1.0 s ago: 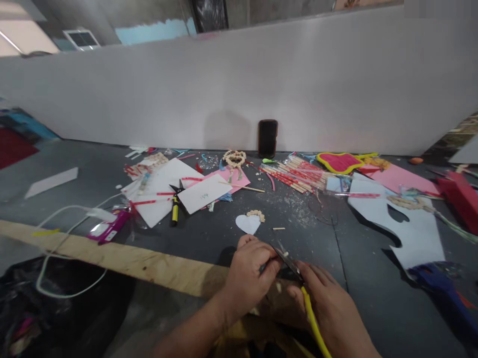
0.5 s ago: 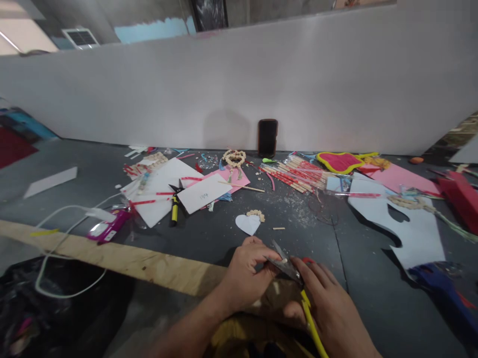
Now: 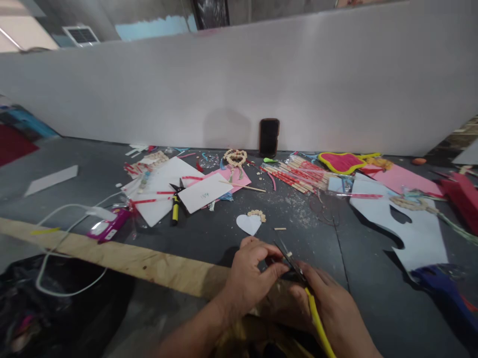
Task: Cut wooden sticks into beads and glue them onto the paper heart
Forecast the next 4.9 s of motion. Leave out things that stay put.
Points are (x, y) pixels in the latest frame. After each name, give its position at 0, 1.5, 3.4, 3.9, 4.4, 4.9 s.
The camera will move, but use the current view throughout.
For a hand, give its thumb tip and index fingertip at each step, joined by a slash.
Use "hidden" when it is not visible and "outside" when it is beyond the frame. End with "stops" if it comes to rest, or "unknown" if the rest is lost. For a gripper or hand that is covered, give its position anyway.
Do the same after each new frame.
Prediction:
red and yellow handled scissors: (302, 279) (299, 282) (287, 270) (315, 255) (311, 240) (308, 236)
left hand: (284, 263)/(283, 263) (276, 260)/(284, 268) (295, 267)/(297, 253) (326, 290)/(296, 228) (344, 289)/(313, 228) (332, 267)/(316, 235)
right hand: (298, 284)/(293, 263) (288, 301)/(292, 262) (291, 301)/(293, 262) (295, 266)/(287, 250) (296, 249)/(291, 244) (294, 247)/(292, 244)

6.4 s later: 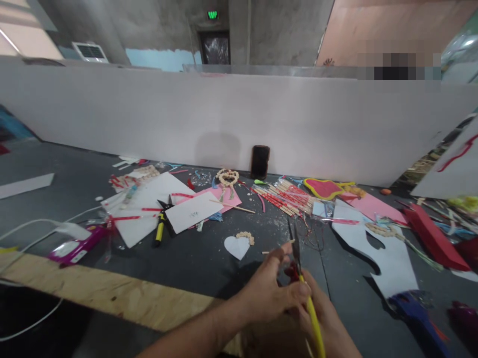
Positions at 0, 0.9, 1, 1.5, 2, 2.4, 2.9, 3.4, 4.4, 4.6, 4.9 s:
red and yellow handled scissors: (300, 274) (295, 278) (296, 279) (294, 279) (303, 262) (296, 253) (301, 253) stops
right hand: (287, 289)/(283, 271) (294, 301)/(299, 277) (293, 301)/(299, 280) (289, 303)/(298, 279) (302, 274)/(311, 259) (285, 263)/(287, 253) (256, 247)/(256, 240) (252, 239)/(251, 238) stops

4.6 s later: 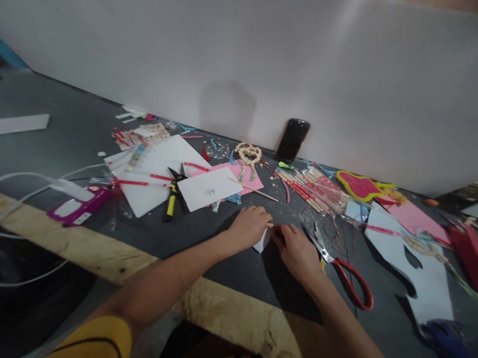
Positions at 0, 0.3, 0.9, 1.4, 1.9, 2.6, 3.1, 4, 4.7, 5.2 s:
white paper heart with beads: (261, 241) (261, 241) (261, 241) (261, 242) (261, 241) (260, 229) stops
left hand: (267, 223)/(269, 224) (266, 226)/(269, 224) (266, 228)/(269, 224) (265, 228)/(268, 224) (265, 228)/(269, 224) (260, 217)/(264, 214) (258, 215)/(262, 211) (255, 215)/(265, 213) (255, 217)/(265, 213) (251, 211)/(258, 207)
right hand: (277, 235)/(275, 233) (277, 238)/(275, 231) (278, 235)/(275, 235) (276, 235)/(274, 234) (277, 236)/(274, 233) (282, 238)/(280, 227) (291, 261)/(285, 250) (271, 218)/(269, 218) (270, 219)/(271, 216) (281, 226)/(274, 218)

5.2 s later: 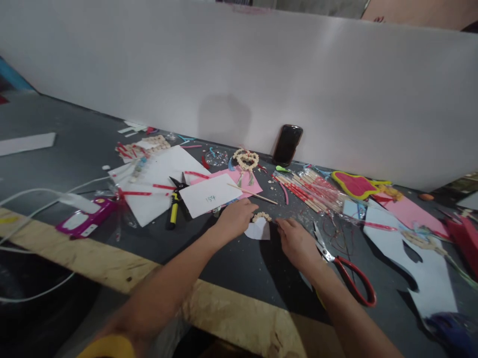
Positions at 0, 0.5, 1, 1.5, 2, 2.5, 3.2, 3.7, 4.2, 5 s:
red and yellow handled scissors: (334, 260) (334, 260) (334, 260) (334, 260) (334, 260) (334, 260) (334, 260) (334, 260) (334, 260) (344, 280)
short wooden stick: (287, 251) (287, 251) (287, 251) (287, 251) (287, 251) (287, 251) (287, 251) (287, 251) (290, 253) (296, 263)
left hand: (251, 214)/(258, 210) (254, 220)/(258, 214) (263, 232)/(266, 229) (267, 255)/(271, 242) (267, 257)/(269, 243) (324, 312)/(323, 320) (335, 322)/(341, 315) (336, 355)/(352, 317) (298, 265)/(302, 256) (303, 273)/(307, 270)
right hand: (281, 228)/(274, 220) (281, 237)/(270, 228) (339, 301)/(338, 321) (347, 330)/(342, 339) (361, 344)/(357, 356) (365, 324)/(356, 313) (345, 323)/(335, 310) (352, 318)/(337, 312) (362, 312)/(357, 299) (356, 302)/(350, 277)

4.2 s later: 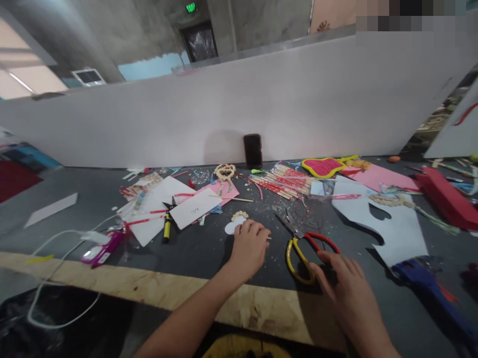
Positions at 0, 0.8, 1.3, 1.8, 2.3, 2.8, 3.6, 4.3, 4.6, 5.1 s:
red and yellow handled scissors: (300, 240) (301, 245) (292, 267) (281, 266) (281, 267) stops
short wooden stick: (268, 239) (271, 245) (261, 248) (257, 249) hidden hidden hidden hidden hidden hidden
left hand: (267, 244)/(270, 236) (265, 247)/(272, 246) (263, 241)/(264, 244) (260, 250)/(264, 254) (259, 250)/(264, 254) (259, 253)/(263, 251) (264, 263)/(265, 263) (257, 262)/(264, 265) (262, 263)/(265, 268) (260, 258)/(264, 258)
right hand: (315, 266)/(318, 260) (306, 258)/(308, 241) (287, 278)/(289, 253) (277, 278)/(275, 249) (276, 275)/(274, 253) (276, 278)/(275, 253) (278, 279)/(276, 257) (279, 286)/(276, 252) (278, 280)/(276, 258) (275, 276)/(276, 257)

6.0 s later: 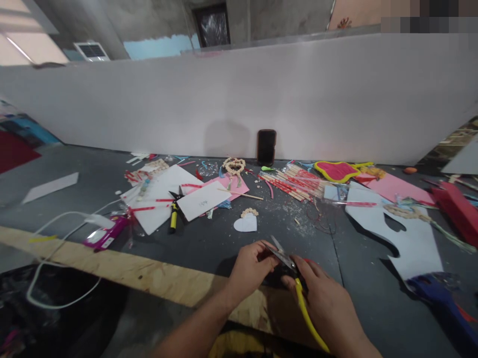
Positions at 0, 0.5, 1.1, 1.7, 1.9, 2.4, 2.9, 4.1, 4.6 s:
red and yellow handled scissors: (296, 271) (299, 273) (299, 278) (297, 273) (298, 275) (296, 261) (295, 265) (293, 259) (293, 259)
left hand: (280, 257)/(280, 255) (276, 258)/(280, 260) (282, 269)/(281, 268) (276, 265)/(278, 266) (278, 273)/(277, 271) (272, 245)/(276, 254) (272, 254)/(273, 258) (266, 246)/(271, 248) (268, 248)/(271, 246)
right hand: (290, 276)/(293, 258) (297, 281)/(302, 269) (297, 279)/(299, 274) (298, 276)/(299, 272) (302, 280)/(298, 272) (297, 266)/(298, 260) (291, 266)/(296, 265) (287, 269)/(294, 258) (287, 264)/(295, 259)

